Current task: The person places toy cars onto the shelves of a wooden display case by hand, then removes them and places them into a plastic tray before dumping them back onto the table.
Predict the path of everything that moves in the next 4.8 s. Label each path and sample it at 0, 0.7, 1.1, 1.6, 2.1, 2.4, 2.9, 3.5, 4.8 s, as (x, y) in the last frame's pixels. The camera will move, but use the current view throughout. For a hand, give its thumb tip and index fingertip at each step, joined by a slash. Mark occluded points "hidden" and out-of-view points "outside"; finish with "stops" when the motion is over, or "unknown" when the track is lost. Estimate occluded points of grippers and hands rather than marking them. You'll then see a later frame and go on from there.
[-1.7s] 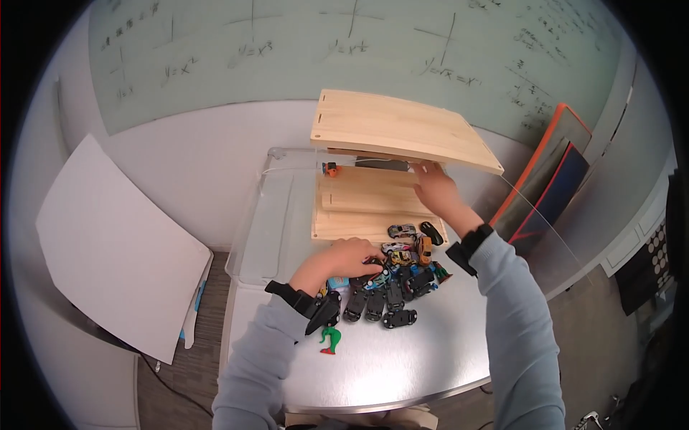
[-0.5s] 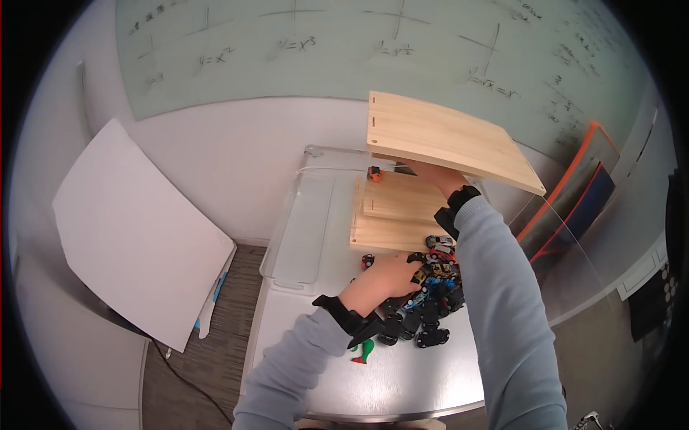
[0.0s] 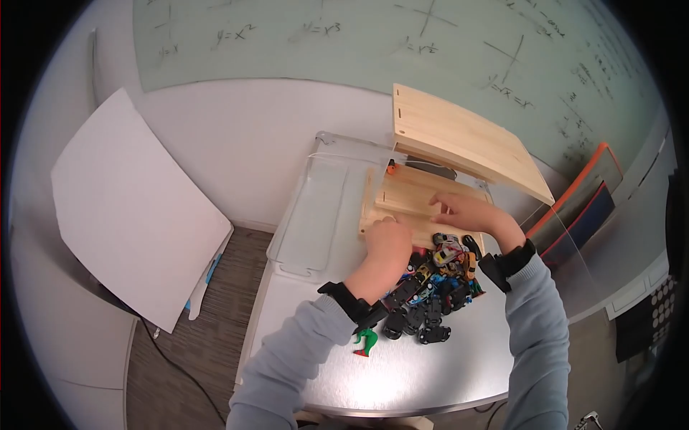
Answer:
orange toy car: (470, 264) hidden hidden hidden hidden hidden (473, 280) (470, 279) (468, 282)
black toy sports car: (472, 246) (472, 246) (472, 246) (472, 246) (469, 247) (451, 240) (453, 267) stops
red and silver toy car: hidden hidden hidden hidden (464, 261) (464, 261) (464, 261) (453, 263) (430, 255)
silver toy car: (446, 241) (446, 241) (446, 241) (446, 241) (446, 241) (426, 237) (420, 228) (421, 247) (421, 247)
green toy dinosaur: (366, 342) (366, 342) (366, 342) (366, 342) (366, 342) (366, 342) (383, 330) (403, 330) (403, 330)
small orange toy vehicle: (392, 168) (403, 179) hidden hidden hidden hidden hidden hidden hidden
left hand: (408, 238)/(394, 226) (415, 277)/(410, 252) (392, 290)/(391, 273) (393, 286)/(392, 272) (402, 271)/(396, 251) (399, 257)/(400, 233) (424, 230)/(425, 220) (441, 262)/(444, 250) (409, 306)/(415, 286)
right hand: (437, 217)/(435, 204) (399, 186)/(405, 181) (398, 151)/(407, 141) (410, 187)/(415, 185) (469, 250)/(469, 238) (456, 254)/(452, 243) (476, 258)/(467, 255) (472, 261)/(464, 254) (468, 259)/(459, 257)

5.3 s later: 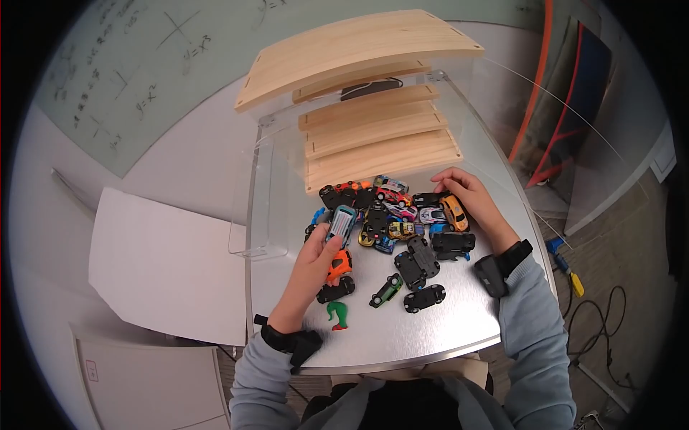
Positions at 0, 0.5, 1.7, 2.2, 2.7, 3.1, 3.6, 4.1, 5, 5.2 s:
small light blue toy car: hidden hidden (345, 232) (347, 246) stops
green toy dinosaur: (338, 315) (338, 315) (348, 294) (348, 300) stops
left hand: (337, 235)/(344, 232) (322, 227)/(335, 242) (353, 295)/(344, 239) (348, 204)/(346, 188) (317, 218)/(309, 190) (279, 227)/(272, 228) (281, 227)/(276, 229) (296, 226)/(287, 203) (338, 242)/(339, 229) (325, 240)/(334, 230)

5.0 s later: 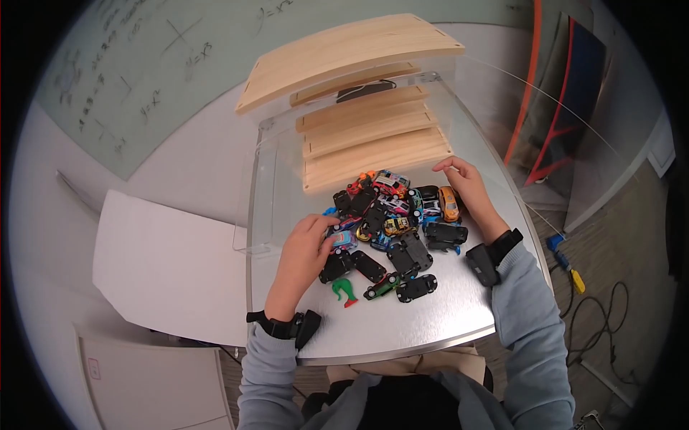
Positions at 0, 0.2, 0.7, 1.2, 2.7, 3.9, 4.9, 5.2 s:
orange toy car: (448, 203) (448, 203) (445, 197) (435, 185) (460, 226) (394, 148) stops
black toy sports car: (428, 192) (428, 192) hidden hidden hidden hidden (372, 144) (383, 150)
red and pink toy race car: hidden hidden hidden hidden (338, 262) (342, 259) (332, 250) (327, 245)
left hand: (333, 235)/(334, 223) (321, 233)/(330, 224) (355, 271)/(342, 219) (352, 267)/(342, 219) (349, 272)/(336, 238) (348, 265)/(335, 241) (345, 254)/(331, 239) (344, 250)/(330, 236)
right hand: (444, 169)/(435, 171) (445, 169)/(436, 172) (440, 216)/(438, 187) (434, 196)/(437, 175) (488, 230)/(469, 219) (430, 193)/(418, 182) (396, 149)/(394, 134) (404, 154)/(400, 140)

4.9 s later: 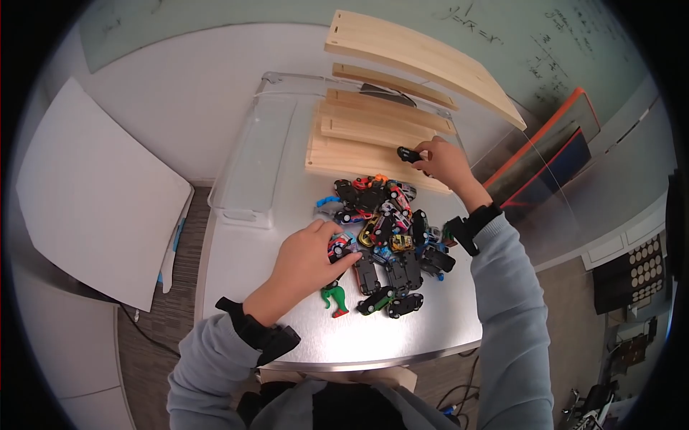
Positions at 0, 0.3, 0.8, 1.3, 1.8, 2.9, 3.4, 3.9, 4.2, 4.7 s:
blue toy car with white roof: hidden hidden hidden (411, 175) (371, 154) (378, 164) stops
green and blue toy car: hidden hidden hidden hidden hidden hidden hidden hidden (333, 246) (326, 234)
red and pink toy race car: (338, 247) (338, 241) (333, 233) (336, 236) (337, 236) (341, 236) (338, 235) (330, 231) (309, 215) (294, 208)
small light blue toy car: hidden (354, 240) (353, 228) (355, 231) (354, 230) (359, 234) (361, 230) (355, 217) (340, 240) (316, 278)
left hand: (354, 256)/(338, 235) (359, 253)/(342, 232) (358, 244)/(342, 226) (358, 248)/(343, 227) (359, 248)/(343, 225) (363, 251)/(348, 227) (360, 247)/(347, 223) (358, 241)/(347, 207) (340, 220)/(332, 206) (310, 204)/(322, 207)
right hand: (417, 168)/(419, 153) (414, 174)/(415, 160) (415, 220)/(439, 226) (406, 188)/(415, 171) (372, 159)/(373, 143) (385, 165)/(393, 151) (387, 164)/(390, 150) (349, 221)/(342, 212) (367, 211)/(366, 208) (336, 261)/(331, 219)

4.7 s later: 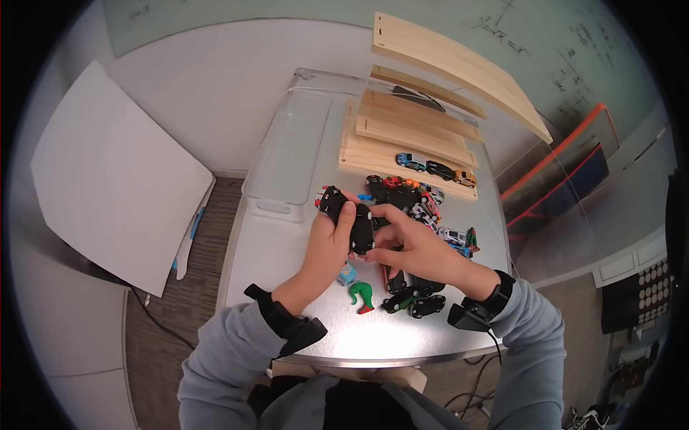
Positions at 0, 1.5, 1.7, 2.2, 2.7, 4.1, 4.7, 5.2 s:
green and blue toy car: (362, 231) (398, 143) (385, 150) (377, 153) stops
red and pink toy race car: (332, 203) (351, 195) (365, 198) (363, 195) (373, 202) (470, 155) stops
gold and white toy car: hidden (349, 255) (351, 257) (350, 257) (349, 256) (391, 231) (443, 143) (451, 144)
left hand: (350, 201)/(358, 204) (361, 201)/(356, 215) (365, 204)/(361, 219) (361, 205)/(357, 197) (363, 205)/(366, 199) (380, 206)/(386, 196) (436, 135)/(436, 124) (443, 135)/(439, 130)
right hand: (370, 258)/(366, 217) (390, 152)/(403, 137) (382, 161)/(387, 142) (385, 158)/(382, 144) (387, 210)/(383, 189) (465, 205)/(455, 203) (473, 206)/(464, 200) (471, 205)/(463, 200)

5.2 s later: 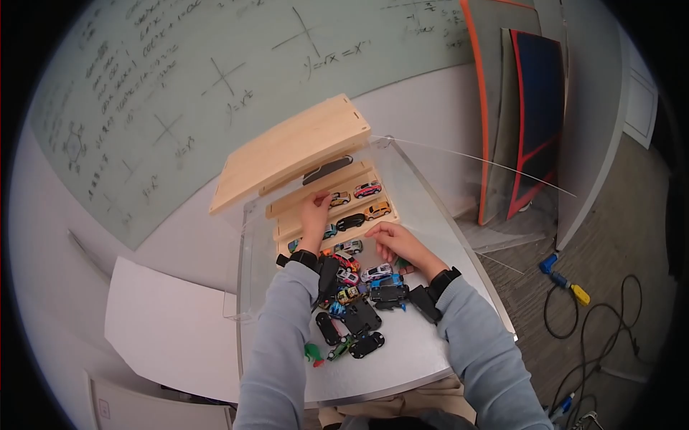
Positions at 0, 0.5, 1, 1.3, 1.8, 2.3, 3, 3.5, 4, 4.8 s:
silver toy car: (348, 247) (348, 247) (352, 242) (346, 256) (323, 219) hidden hidden (291, 214) (296, 215) (284, 222)
left hand: (330, 195)/(328, 193) (355, 233)/(350, 223) (353, 253)/(348, 236) (342, 264)/(348, 248) (327, 229)/(321, 213) (316, 214)/(308, 202) (308, 213)/(314, 199) (298, 219)/(288, 207) (302, 221)/(298, 208) (342, 283)/(345, 269)
right hand: (377, 236)/(368, 237) (376, 236)/(368, 237) (376, 235)/(368, 237) (375, 234)/(368, 236) (377, 236)/(368, 237) (378, 236)/(369, 237) (377, 236)/(369, 237) (378, 237)/(368, 238) (377, 236)/(369, 238) (370, 280)/(366, 266)

